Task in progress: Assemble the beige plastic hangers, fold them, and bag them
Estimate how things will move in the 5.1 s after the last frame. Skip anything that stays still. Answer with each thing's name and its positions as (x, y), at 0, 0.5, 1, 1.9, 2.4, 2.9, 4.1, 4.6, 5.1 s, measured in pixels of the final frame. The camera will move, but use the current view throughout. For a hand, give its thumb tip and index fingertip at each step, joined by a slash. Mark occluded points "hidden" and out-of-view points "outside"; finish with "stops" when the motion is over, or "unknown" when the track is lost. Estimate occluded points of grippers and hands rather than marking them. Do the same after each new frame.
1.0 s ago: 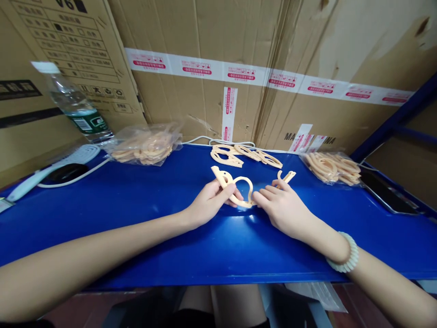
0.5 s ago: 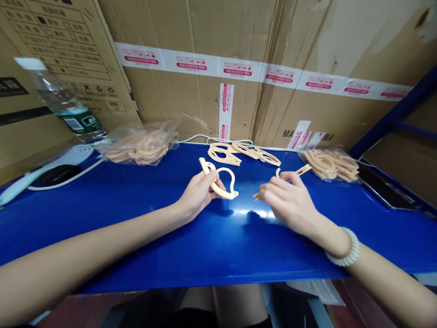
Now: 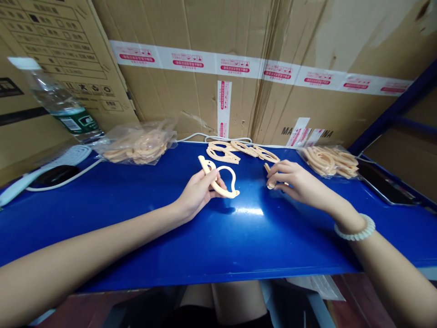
beige curved hanger arm: (214, 183) (214, 184) (214, 183) (228, 181) (229, 181) (225, 196) (206, 193) (208, 188) (209, 187)
beige hanger hook: (231, 173) (231, 174) (232, 173) (246, 206) (233, 212) (224, 215) (226, 201) (231, 191) (231, 184)
small wavy beige hanger piece: hidden hidden hidden hidden (265, 187) (266, 214) (285, 163) (283, 174) (282, 175)
left hand: (219, 170)/(218, 178) (219, 170)/(218, 178) (219, 170)/(219, 178) (231, 184)/(238, 180) (229, 188)/(236, 175) (232, 196)/(237, 198) (224, 173)/(226, 178) (216, 168)/(216, 171) (214, 168)/(213, 171)
right hand: (273, 182)/(269, 188) (284, 189)/(281, 186) (265, 190)/(267, 189) (253, 200)/(241, 176) (259, 181)/(252, 176) (246, 196)/(244, 207) (283, 161)/(284, 162) (286, 175)/(284, 179) (292, 178)/(284, 181)

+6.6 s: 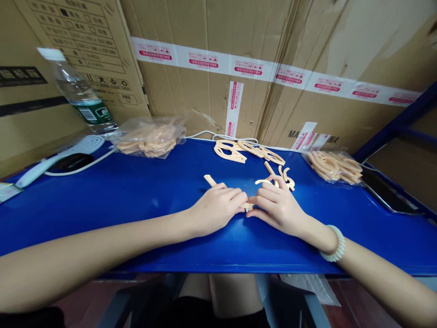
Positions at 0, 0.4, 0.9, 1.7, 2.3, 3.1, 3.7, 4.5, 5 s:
beige curved hanger arm: (224, 192) (224, 191) (229, 185) (232, 173) stops
beige hanger hook: (262, 186) (260, 188) (261, 171) (254, 176) (254, 176) (254, 176) (254, 176) (254, 176) (251, 173)
left hand: (246, 205)/(240, 208) (243, 204)/(240, 210) (244, 203)/(247, 204) (239, 202)/(242, 191) (237, 200)/(238, 187) (236, 200)/(238, 187) (236, 200)/(239, 189) (238, 201)/(241, 190) (238, 200)/(240, 193)
right hand: (249, 211)/(248, 205) (247, 216)/(247, 210) (257, 192)/(252, 190) (262, 188)/(251, 182) (271, 186)/(269, 179) (285, 188)/(282, 180) (292, 189)/(284, 182) (288, 179)/(278, 176) (256, 199)/(248, 184)

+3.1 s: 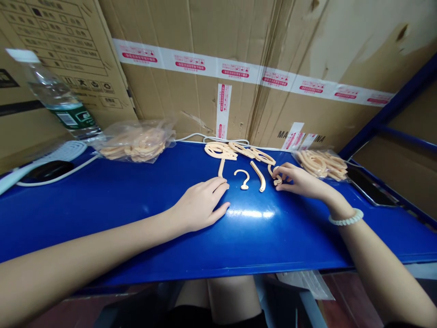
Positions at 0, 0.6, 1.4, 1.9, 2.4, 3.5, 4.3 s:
beige folding hanger body: (221, 151) (221, 151) (221, 151) (221, 151) (221, 151) (224, 151) (242, 194)
left hand: (227, 201)/(229, 188) (227, 201)/(230, 190) (228, 202)/(232, 191) (229, 201)/(231, 194) (210, 170)/(214, 167) (217, 154)/(222, 145) (237, 195)/(237, 188)
right hand: (275, 186)/(272, 179) (282, 187)/(274, 181) (277, 178)/(268, 175) (247, 199)/(238, 185) (260, 187)/(257, 191) (271, 173)/(266, 176) (252, 189)/(259, 201)

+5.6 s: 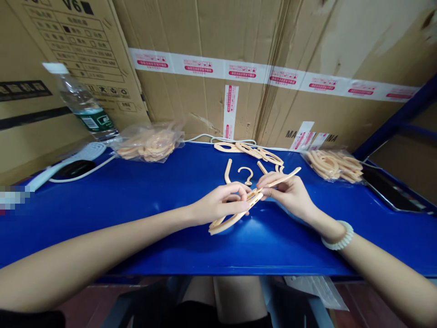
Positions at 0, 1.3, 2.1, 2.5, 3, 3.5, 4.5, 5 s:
beige folding hanger body: (234, 212) (228, 222) (230, 211) (231, 208) (233, 206) (233, 205) (229, 191) (228, 189)
small wavy beige hanger piece: (281, 179) (283, 206) (286, 170) (286, 174) stops
left hand: (254, 205)/(241, 204) (249, 201)/(240, 213) (247, 188)/(250, 190) (245, 188)/(249, 186) (245, 186)/(249, 182) (243, 176)/(248, 177) (238, 179)/(234, 189) (233, 178)/(231, 189)
right hand: (260, 191)/(260, 188) (266, 200)/(257, 210) (288, 173)/(283, 164) (289, 175)/(283, 169) (289, 172)/(286, 170) (245, 222)/(240, 224) (256, 201)/(255, 209) (255, 202)/(251, 206)

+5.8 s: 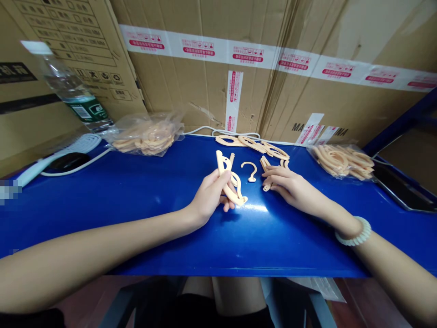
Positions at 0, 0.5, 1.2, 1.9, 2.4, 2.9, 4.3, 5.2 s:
beige folding hanger body: (227, 185) (229, 185) (233, 175) (239, 179) (235, 178) (238, 182) (234, 194) (219, 188)
beige hanger hook: (238, 183) (240, 183) (243, 183) (249, 189) (258, 202) (255, 210) (233, 218) (236, 197)
small wavy beige hanger piece: hidden hidden hidden hidden hidden hidden (272, 205) (302, 159)
left hand: (231, 170)/(232, 183) (235, 171)/(233, 182) (242, 175)/(243, 170) (247, 182)/(250, 170) (243, 177)/(245, 170) (244, 181)/(249, 177) (250, 192)/(234, 200) (236, 170)/(233, 173)
right hand: (271, 184)/(265, 191) (270, 185)/(266, 184) (275, 184)/(262, 187) (262, 198)/(246, 189) (263, 202)/(253, 200) (268, 194)/(258, 178) (257, 196)/(260, 209) (306, 153)/(306, 153)

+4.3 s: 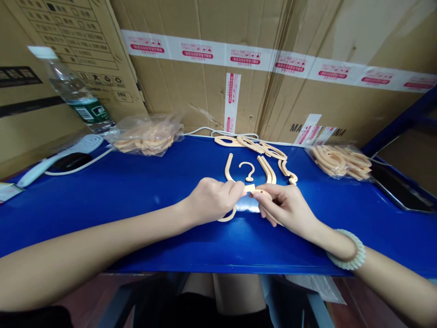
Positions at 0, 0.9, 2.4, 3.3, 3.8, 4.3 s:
beige folding hanger body: (231, 193) (217, 187) (220, 175) (223, 173) (217, 158) (224, 171)
beige hanger hook: (230, 216) (233, 196) (239, 169) (253, 176) (254, 162) (252, 168)
small wavy beige hanger piece: (268, 203) (296, 158) (285, 168) stops
left hand: (246, 190)/(231, 198) (233, 169)/(231, 172) (219, 155)/(217, 154) (235, 187)/(235, 195) (230, 177)/(234, 182) (230, 185)/(235, 180)
right hand: (252, 194)/(256, 207) (301, 152)/(301, 152) (234, 196)/(230, 188) (237, 201)/(241, 196) (245, 185)/(241, 181) (248, 180)/(245, 177)

